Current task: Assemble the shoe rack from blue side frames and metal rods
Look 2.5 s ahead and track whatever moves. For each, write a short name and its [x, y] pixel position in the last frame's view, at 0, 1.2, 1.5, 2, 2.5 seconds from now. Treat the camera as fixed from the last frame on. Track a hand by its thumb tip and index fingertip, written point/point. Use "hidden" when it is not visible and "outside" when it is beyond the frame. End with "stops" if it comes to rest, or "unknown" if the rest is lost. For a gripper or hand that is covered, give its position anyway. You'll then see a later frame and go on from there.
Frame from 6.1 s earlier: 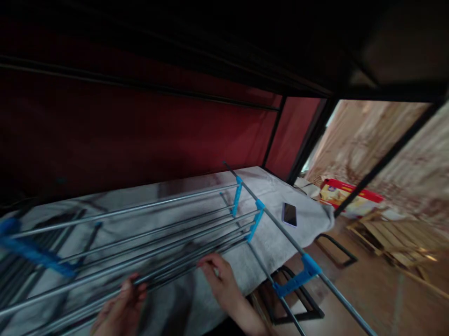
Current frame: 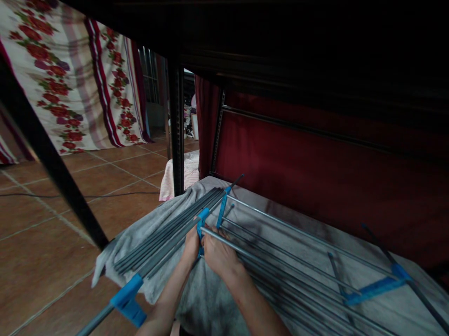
right hand: [207, 238]/[202, 233] [207, 244]/[203, 233] [216, 248]/[211, 235] [223, 236]/[216, 227] [222, 236]/[217, 229]

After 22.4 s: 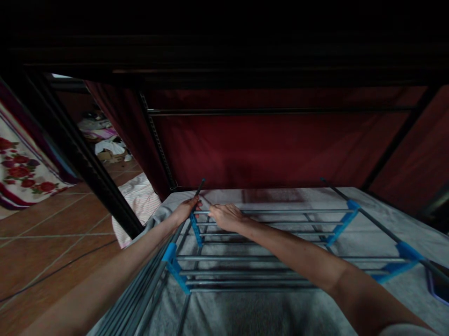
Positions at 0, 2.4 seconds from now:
partly assembled shoe rack with blue side frames and metal rods: [274, 252] [273, 235]
left hand: [201, 196]/[201, 205] [262, 211]/[258, 209]
right hand: [209, 216]/[211, 215] [351, 195]/[342, 203]

